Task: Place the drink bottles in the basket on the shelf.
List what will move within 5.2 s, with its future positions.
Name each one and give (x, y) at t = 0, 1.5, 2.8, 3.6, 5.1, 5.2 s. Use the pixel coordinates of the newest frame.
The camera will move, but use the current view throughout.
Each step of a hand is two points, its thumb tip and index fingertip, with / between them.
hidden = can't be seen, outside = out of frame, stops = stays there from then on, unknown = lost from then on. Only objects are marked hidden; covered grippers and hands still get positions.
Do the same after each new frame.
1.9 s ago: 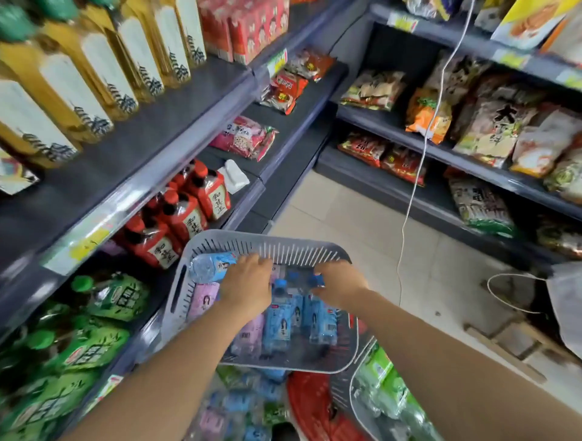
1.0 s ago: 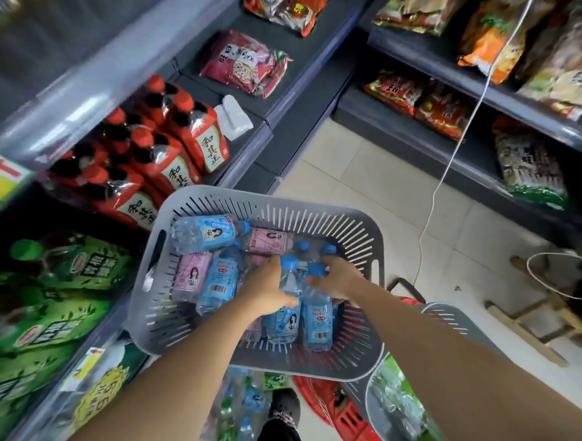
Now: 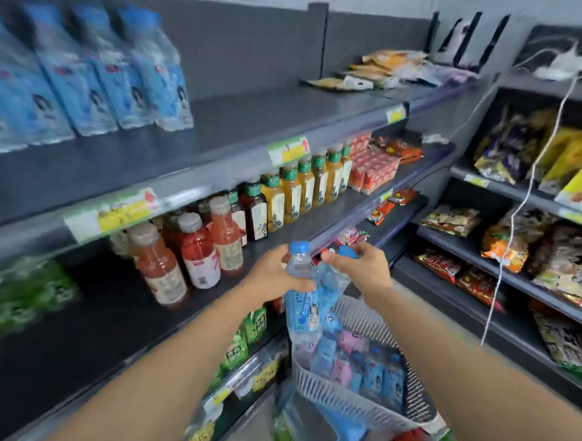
blue-label water bottle: (303, 300) (98, 79) hidden (114, 78) stops
blue-label water bottle: (329, 282) (144, 56) (89, 95) (66, 88) stops
left hand: (315, 289)/(306, 257) (120, 53)/outside (59, 108)/(65, 80) (66, 121)/(66, 93) (270, 137)/(268, 100) (297, 160)/(299, 126)
right hand: (320, 254)/(342, 255) outside (21, 11)/(66, 8) (8, 6)/(46, 6) (315, 142)/(315, 125) (339, 166)/(340, 152)

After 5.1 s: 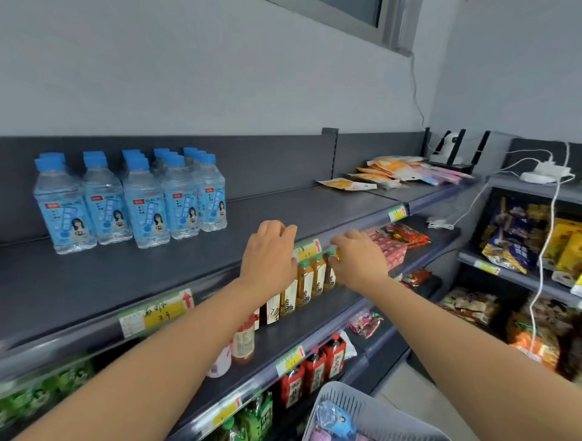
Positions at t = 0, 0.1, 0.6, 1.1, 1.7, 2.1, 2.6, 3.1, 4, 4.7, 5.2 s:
blue-label water bottle: hidden hidden outside outside outside outside outside (377, 426) (312, 305) (108, 217) (88, 218)
blue-label water bottle: hidden hidden outside outside outside outside outside (405, 439) (354, 308) (184, 228) (151, 225)
left hand: (296, 252)/(295, 223) (316, 270)/(319, 242) (369, 371)/(367, 345) outside/(374, 431) outside outside outside (386, 417)/(375, 390) (323, 283)/(311, 244) (130, 188)/(97, 152) (110, 196)/(84, 170)
right hand: (331, 253)/(331, 238) (352, 273)/(353, 260) (409, 379)/(409, 364) outside outside outside outside (393, 427)/(398, 400) (336, 288)/(340, 252) (166, 210)/(192, 164) (136, 210)/(158, 168)

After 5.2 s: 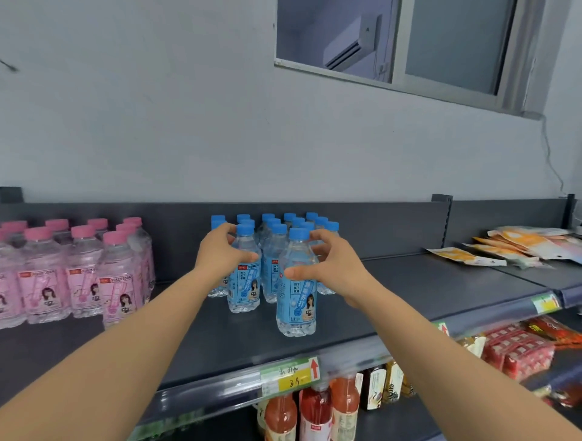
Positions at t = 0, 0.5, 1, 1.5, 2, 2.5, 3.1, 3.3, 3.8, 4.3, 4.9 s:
blue-label water bottle: (296, 288) (294, 294) (245, 291) (215, 278) (216, 272) stops
left hand: (258, 254)/(242, 231) (261, 253)/(250, 232) (208, 287)/(226, 267) (201, 299)/(217, 274) (211, 297)/(219, 267) (218, 280)/(217, 252) (390, 328)/(387, 297) (446, 373)/(447, 343) outside outside outside
right hand: (285, 273)/(303, 236) (283, 281)/(295, 249) (228, 279)/(248, 239) (201, 266)/(225, 244) (203, 259)/(230, 234) (259, 267)/(264, 252) (442, 344)/(439, 328) (514, 404)/(511, 389) outside outside outside

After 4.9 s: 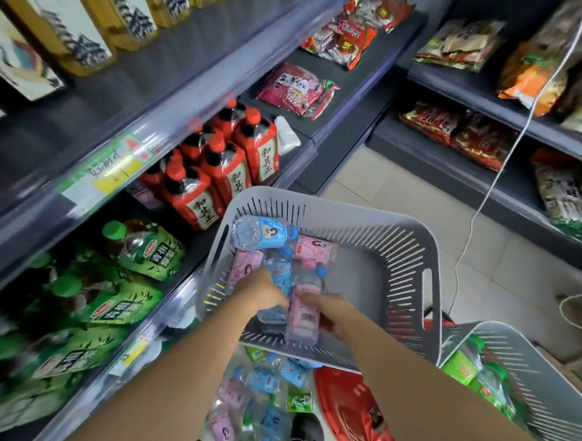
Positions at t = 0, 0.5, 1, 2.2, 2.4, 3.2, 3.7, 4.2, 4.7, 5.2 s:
blue-label water bottle: (276, 289) (274, 235) hidden hidden hidden hidden hidden hidden hidden hidden
pink-label water bottle: (305, 307) (322, 242) hidden hidden hidden hidden hidden hidden hidden hidden
left hand: (294, 310)/(275, 286) (285, 225)/(276, 215) unknown
right hand: (293, 300)/(301, 305) (309, 231)/(308, 233) unknown

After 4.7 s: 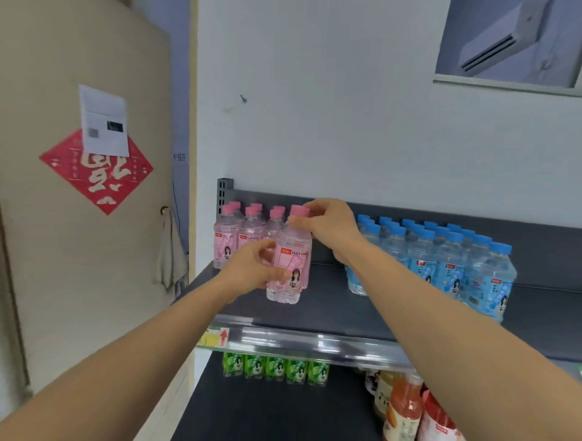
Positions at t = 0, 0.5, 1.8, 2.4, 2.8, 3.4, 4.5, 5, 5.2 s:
pink-label water bottle: (289, 259) (266, 254) (270, 251) stops
left hand: (291, 274)/(288, 249) (263, 277)/(255, 251) (296, 254)/(298, 232) (478, 338)/(477, 315) outside outside outside outside outside
right hand: (287, 220)/(298, 210) (259, 224)/(271, 213) (328, 239)/(331, 226) (561, 368)/(552, 351) outside outside outside outside outside

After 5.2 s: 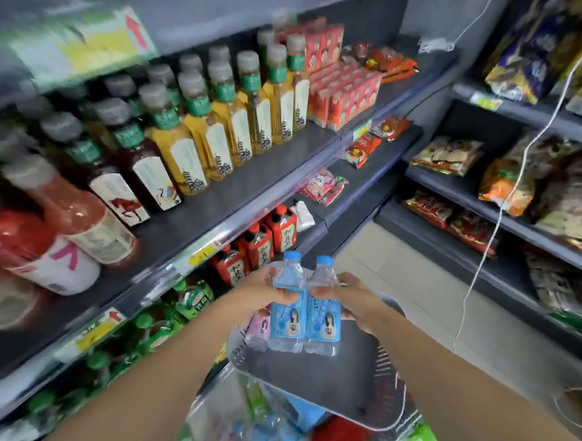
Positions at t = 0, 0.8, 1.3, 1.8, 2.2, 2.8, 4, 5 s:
blue-label water bottle: (324, 311) outside hidden hidden hidden hidden outside outside
left hand: (297, 301)/(291, 280) outside unknown
right hand: (310, 292)/(326, 280) outside/(44, 28) unknown

